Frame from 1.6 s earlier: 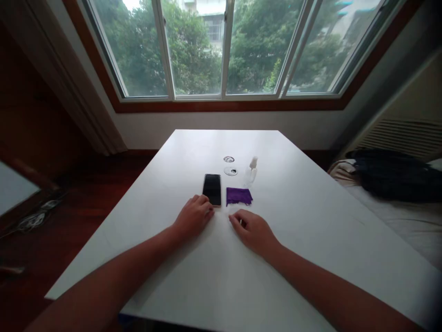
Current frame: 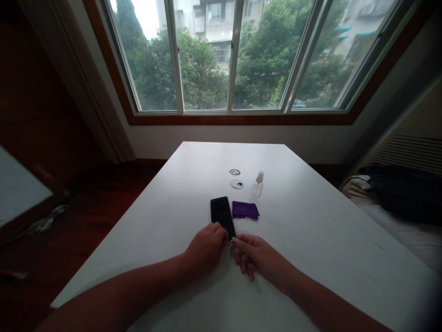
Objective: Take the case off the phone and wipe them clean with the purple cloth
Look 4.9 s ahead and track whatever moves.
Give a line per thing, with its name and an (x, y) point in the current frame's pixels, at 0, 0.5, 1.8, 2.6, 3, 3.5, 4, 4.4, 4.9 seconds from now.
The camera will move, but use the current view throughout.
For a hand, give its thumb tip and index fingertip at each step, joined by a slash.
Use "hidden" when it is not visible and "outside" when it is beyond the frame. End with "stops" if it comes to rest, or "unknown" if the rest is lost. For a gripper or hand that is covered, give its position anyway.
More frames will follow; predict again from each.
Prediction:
black smartphone: (222, 219) (223, 222) (224, 238) (222, 237) (223, 237) (224, 240) (225, 241) (225, 239) (220, 230)
translucent beige phone case: (224, 220) (225, 222) (227, 238) (223, 234) (224, 235) (225, 237) (226, 239) (226, 236) (224, 227)
left hand: (224, 240)/(225, 242) (225, 230)/(221, 222) (233, 249)/(223, 232) (227, 234)/(226, 232) (227, 231)/(225, 232) (230, 236)/(225, 234) (232, 240)/(226, 235) (229, 238)/(223, 230) (230, 236)/(218, 221)
right hand: (231, 238)/(231, 248) (235, 236)/(234, 244) (225, 282)/(228, 278) (220, 283)/(230, 269) (222, 275)/(228, 269) (225, 277)/(227, 270) (225, 282)/(228, 272) (224, 283)/(229, 269) (235, 268)/(227, 238)

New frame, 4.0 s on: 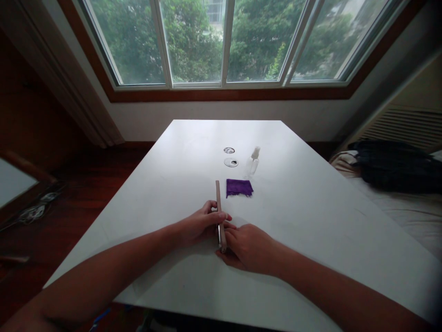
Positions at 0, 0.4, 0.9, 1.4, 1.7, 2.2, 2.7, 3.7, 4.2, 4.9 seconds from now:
black smartphone: (219, 215) (219, 212) (215, 203) (215, 203) (215, 202) (214, 202) (211, 201) (209, 198) (208, 196) (240, 208)
translucent beige phone case: (220, 214) (221, 211) (219, 202) (221, 202) (222, 202) (221, 202) (223, 204) (222, 199) (218, 205) (209, 211)
left hand: (227, 214)/(220, 210) (224, 212)/(218, 205) (225, 210)/(212, 198) (228, 218)/(213, 198) (228, 217)/(213, 198) (227, 212)/(212, 196) (224, 207)/(210, 193) (224, 214)/(203, 194) (221, 210)/(201, 192) (224, 216)/(222, 201)
right hand: (220, 252)/(223, 243) (219, 253)/(224, 241) (230, 240)/(222, 213) (235, 234)/(225, 206) (233, 228)/(227, 207) (232, 226)/(225, 204) (239, 212)/(234, 199) (228, 217)/(226, 198) (226, 227)/(216, 222) (248, 197)/(242, 201)

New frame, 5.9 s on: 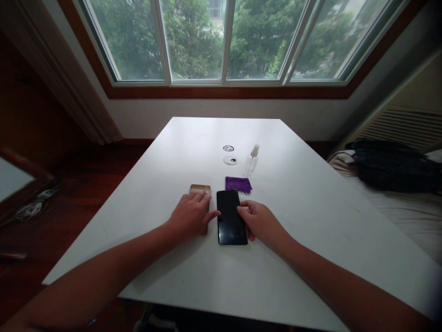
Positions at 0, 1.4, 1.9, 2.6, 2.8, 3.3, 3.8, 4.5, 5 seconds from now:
translucent beige phone case: (200, 207) (197, 217) stops
small clear spray bottle: (252, 160) (252, 160) (252, 160) (254, 182) (236, 197) (228, 209) (221, 210) (242, 193) (229, 207)
clear bottle cap: (256, 149) (256, 149) (256, 149) (246, 171) (225, 191) (214, 204) (209, 204) (201, 205) hidden
left hand: (219, 213)/(215, 199) (216, 204)/(218, 198) (214, 206)/(219, 202) (212, 205)/(217, 200) (213, 204)/(212, 185) (215, 208)/(214, 201) (216, 215)/(212, 211) (206, 208)/(203, 207) (205, 210)/(208, 214)
right hand: (236, 207)/(234, 211) (250, 188)/(248, 184) (252, 170)/(261, 164) (251, 185)/(251, 170) (239, 202)/(229, 185) (219, 209)/(217, 200) (216, 216)/(210, 206) (243, 190)/(240, 180) (247, 181)/(236, 176)

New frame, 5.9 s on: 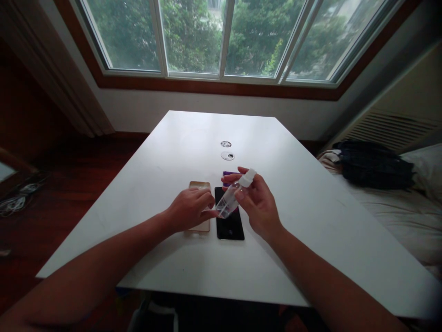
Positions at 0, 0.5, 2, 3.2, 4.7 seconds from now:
small clear spray bottle: (233, 196) (231, 195) (245, 180) stops
left hand: (221, 215)/(209, 207) (217, 209)/(210, 206) (218, 208)/(210, 208) (217, 208)/(210, 207) (211, 204)/(213, 206)
right hand: (238, 190)/(239, 171) (232, 200)/(237, 173) (242, 182)/(238, 168) (248, 178)/(246, 165) (247, 179)/(243, 166)

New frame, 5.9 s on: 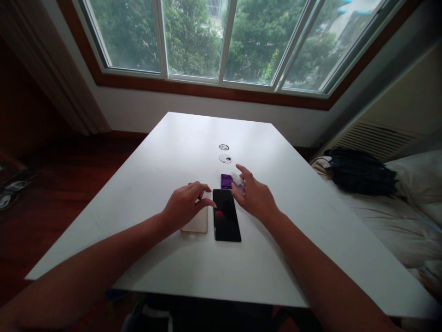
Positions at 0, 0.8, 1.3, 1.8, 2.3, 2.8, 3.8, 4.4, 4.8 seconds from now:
translucent beige phone case: (195, 211) (195, 211) (195, 211) (195, 211) (195, 211) (195, 207) (209, 201) (224, 205) (228, 207)
purple cloth: (230, 182) (230, 182) (230, 182) (230, 182) (230, 182) (230, 182) (250, 179) (230, 183) (236, 186)
small clear spray bottle: (240, 184) (228, 198) (219, 201) (256, 177) (279, 161) (286, 161) stops
clear bottle cap: hidden (206, 197) (227, 189) (250, 180) (282, 157) stops
left hand: (215, 201)/(209, 192) (216, 200)/(204, 206) (222, 229)/(197, 215) (215, 202)/(208, 206) (193, 177)/(189, 179) (197, 193)/(181, 200) (205, 183)/(201, 187) (216, 190)/(212, 187) (219, 198)/(217, 192)
right hand: (235, 185)/(238, 166) (225, 206)/(214, 183) (215, 219)/(197, 201) (242, 184)/(243, 171) (269, 161)/(276, 159) (268, 167)/(270, 159) (253, 172)/(252, 171) (236, 181)/(229, 179) (236, 179)/(234, 173)

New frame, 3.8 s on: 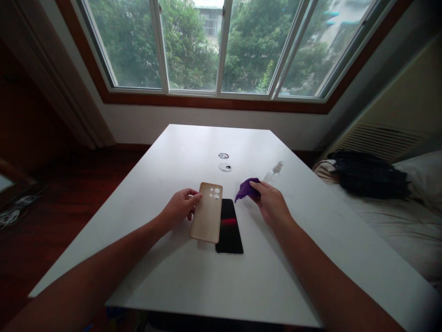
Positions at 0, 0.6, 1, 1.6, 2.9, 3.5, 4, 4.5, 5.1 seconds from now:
translucent beige phone case: (207, 213) (223, 217) (226, 219) (225, 209) (228, 220) (224, 198) (222, 218) (218, 231) (219, 236)
purple cloth: (248, 189) (227, 194) (233, 197) (239, 192) (245, 197) (250, 190) (230, 231) (231, 202) (225, 210)
left hand: (204, 194)/(200, 198) (214, 202)/(211, 198) (217, 209)/(215, 203) (215, 213)/(204, 224) (217, 220)/(208, 227) (207, 199)/(206, 202) (202, 192)/(201, 203) (209, 198)/(205, 209) (212, 199)/(206, 211)
right hand: (251, 182)/(250, 180) (232, 192)/(226, 190) (232, 190)/(231, 184) (241, 186)/(237, 182) (246, 191)/(240, 182) (255, 185)/(249, 171) (227, 199)/(220, 201) (242, 186)/(236, 184) (224, 203)/(220, 194)

